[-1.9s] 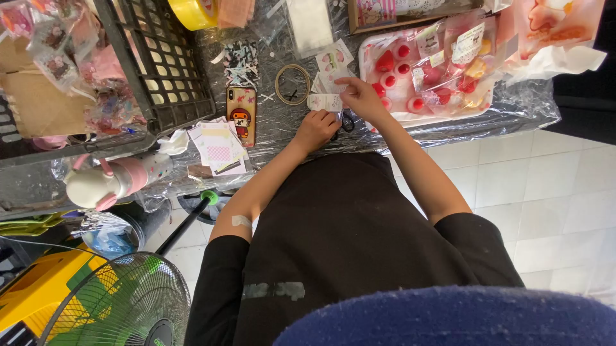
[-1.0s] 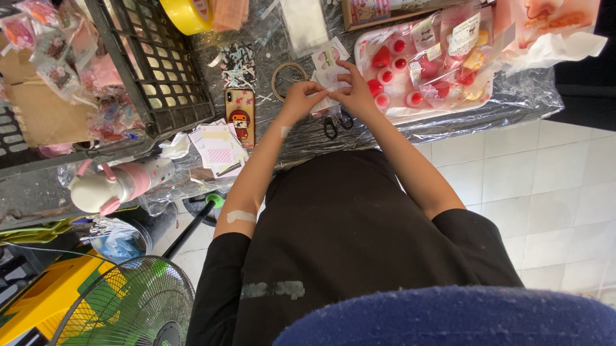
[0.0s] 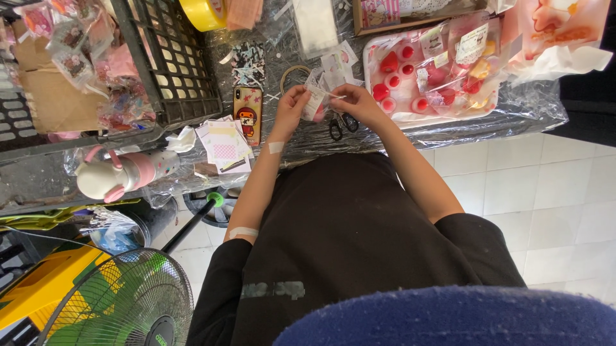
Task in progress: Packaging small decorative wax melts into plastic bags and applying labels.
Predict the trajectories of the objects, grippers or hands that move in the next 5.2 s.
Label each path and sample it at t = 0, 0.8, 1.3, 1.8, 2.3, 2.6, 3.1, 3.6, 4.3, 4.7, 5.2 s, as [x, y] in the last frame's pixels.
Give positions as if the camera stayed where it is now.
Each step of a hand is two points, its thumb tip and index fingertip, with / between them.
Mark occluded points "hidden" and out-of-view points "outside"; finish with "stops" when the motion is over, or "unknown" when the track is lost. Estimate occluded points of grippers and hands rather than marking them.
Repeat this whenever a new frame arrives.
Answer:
long white lace ribbon: [325, 79] [314, 75] [313, 76] [313, 76] [314, 77] [314, 80] [315, 82] [310, 78] stops
left hand: [308, 93]/[312, 90] [305, 80]/[310, 82] [303, 80]/[307, 81] [312, 87]/[307, 79] [313, 90]/[312, 84] [312, 90]/[312, 83] [308, 91]/[309, 91] [302, 94]/[307, 97] [308, 98]/[309, 95] stops
right hand: [333, 102]/[331, 97] [328, 101]/[324, 93] [327, 99]/[321, 86] [328, 98]/[329, 90] [327, 100]/[323, 84] [327, 97]/[330, 90] [326, 96]/[328, 90] [330, 94]/[334, 90] [331, 94]/[336, 87] [330, 93]/[334, 87] [330, 95]/[332, 91]

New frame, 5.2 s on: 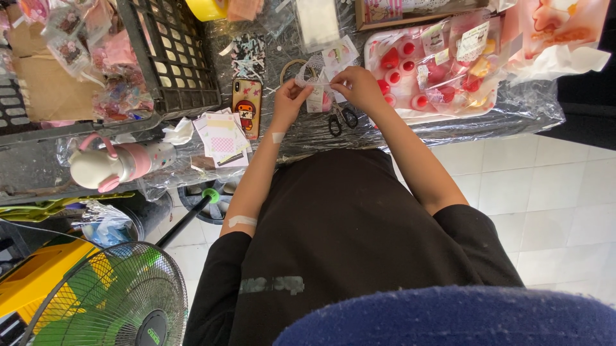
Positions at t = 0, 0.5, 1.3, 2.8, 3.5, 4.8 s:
long white lace ribbon: [310, 70] [299, 72] [325, 37] [325, 38] [321, 29] [372, 35]
left hand: [311, 88]/[309, 84] [288, 80]/[293, 84] [317, 65]/[313, 56] [309, 92]/[313, 90] [295, 91]/[289, 78] [310, 93]/[298, 80]
right hand: [332, 88]/[334, 84] [332, 92]/[332, 87] [339, 100]/[338, 94] [334, 91]/[337, 87] [342, 40]/[338, 22] [383, 22]/[368, 33]

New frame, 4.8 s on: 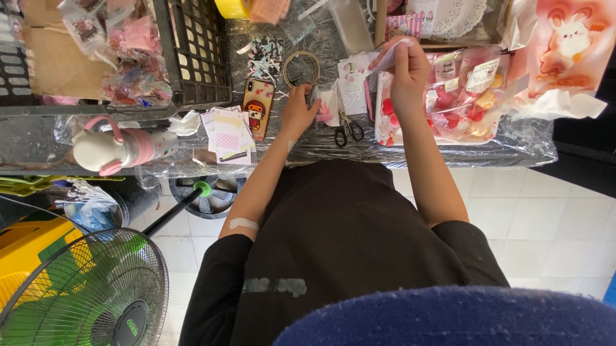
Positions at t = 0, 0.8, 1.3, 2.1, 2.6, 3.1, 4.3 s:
long white lace ribbon: [391, 54] [402, 68] [400, 63] [391, 68] stops
stack of clear plastic bags: [352, 25] [342, 28] [337, 35] stops
left hand: [320, 101]/[310, 87] [329, 46]/[333, 37] [325, 93]/[319, 93] [311, 98]/[313, 98] [315, 97]/[319, 96] [312, 97]/[314, 99] [310, 94]/[311, 97]
right hand: [403, 43]/[387, 51] [413, 51]/[397, 61] [364, 87]/[365, 84] [324, 95]/[326, 88] [322, 94]/[324, 89] [328, 92]/[332, 78] [335, 95]/[343, 95]

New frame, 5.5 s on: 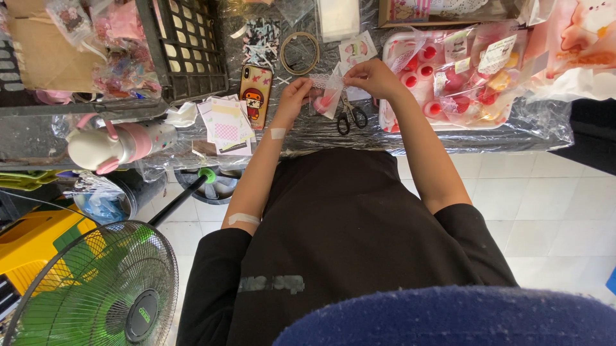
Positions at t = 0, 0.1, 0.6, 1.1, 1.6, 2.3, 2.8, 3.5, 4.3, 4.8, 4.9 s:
long white lace ribbon: [400, 55] [401, 55] [400, 55] [401, 56] [401, 57] [402, 61] [408, 65] [387, 52] [383, 47] stops
black-handled scissors: [349, 114] [349, 114] [349, 114] [349, 114] [349, 114] [349, 114] [349, 114] [347, 117] [361, 107] [354, 107] [355, 108]
left hand: [310, 82]/[316, 83] [310, 82]/[316, 83] [310, 81]/[316, 85] [309, 82]/[315, 86] [310, 82]/[316, 85] [328, 87]/[330, 65] [340, 98]/[341, 95] [334, 83]/[338, 81] [331, 72]/[335, 71] [333, 74]/[335, 76] [334, 75]/[335, 77]
right hand: [346, 83]/[347, 80] [346, 82]/[347, 79] [346, 81]/[348, 78] [345, 78]/[347, 77] [344, 78]/[347, 77] [342, 89]/[343, 86] [349, 95]/[350, 93] [346, 124]/[357, 103] [359, 128]/[356, 112] [347, 121]/[346, 105] [348, 120]/[346, 107]

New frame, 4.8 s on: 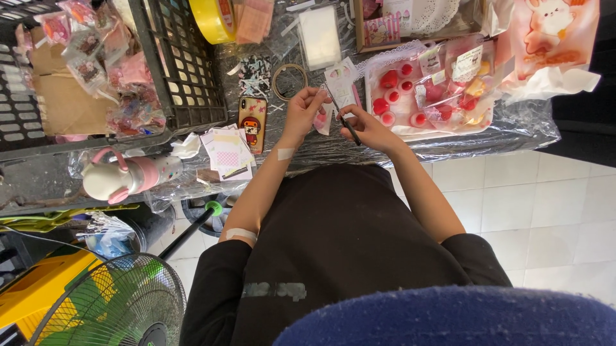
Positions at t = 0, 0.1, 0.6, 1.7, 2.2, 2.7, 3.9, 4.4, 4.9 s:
long white lace ribbon: [366, 65] [365, 66] [364, 67] [364, 74] [364, 73] [368, 80] [335, 69] [347, 73] [367, 61]
black-handled scissors: [345, 120] [345, 121] [346, 121] [352, 125] [351, 124] [348, 125] [352, 118] [340, 146] [343, 142]
left hand: [323, 94]/[325, 95] [323, 94]/[325, 95] [323, 95]/[325, 97] [328, 104]/[328, 106] [328, 106]/[325, 109] [331, 109]/[328, 111] [291, 92]/[294, 93] [308, 95]/[312, 98] [322, 80]/[325, 75]
right hand: [339, 133]/[338, 120] [340, 132]/[338, 121] [340, 135]/[339, 122] [356, 139]/[348, 132] [353, 139]/[346, 131] [348, 144]/[345, 133] [343, 140]/[361, 120] [335, 126]/[342, 118] [395, 51]/[385, 48]

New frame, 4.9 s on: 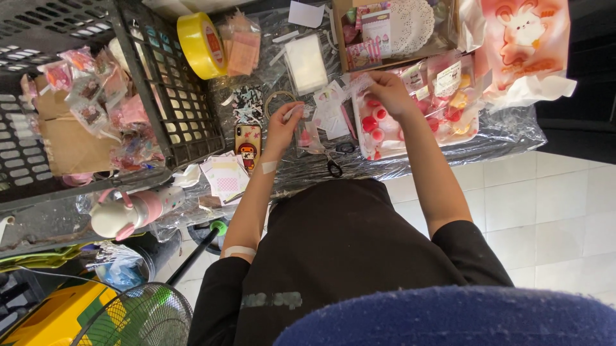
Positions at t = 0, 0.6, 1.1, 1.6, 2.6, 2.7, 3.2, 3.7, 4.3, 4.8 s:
long white lace ribbon: [342, 92] [338, 69] [363, 71] [378, 35] [352, 59] [352, 59] hidden hidden hidden hidden
short piece of white lace ribbon: hidden hidden [283, 101] [259, 114] [281, 162] [279, 167] [257, 182] [253, 177] [263, 188] [233, 201]
left hand: [301, 113]/[304, 107] [295, 98]/[298, 98] [286, 100]/[291, 99] [267, 113]/[272, 111] [273, 162]/[277, 160] [272, 168]/[275, 165] [251, 182]/[254, 180] [250, 180]/[251, 178] [264, 186]/[254, 188] [232, 201]/[229, 196]
right hand: [366, 82]/[356, 80] [366, 40]/[360, 35] [362, 70]/[367, 77] [381, 39]/[373, 24] [288, 159]/[288, 158] [287, 165]/[288, 161] [302, 140]/[303, 138] [337, 134]/[337, 133] [294, 140]/[292, 136] [265, 127]/[263, 125]

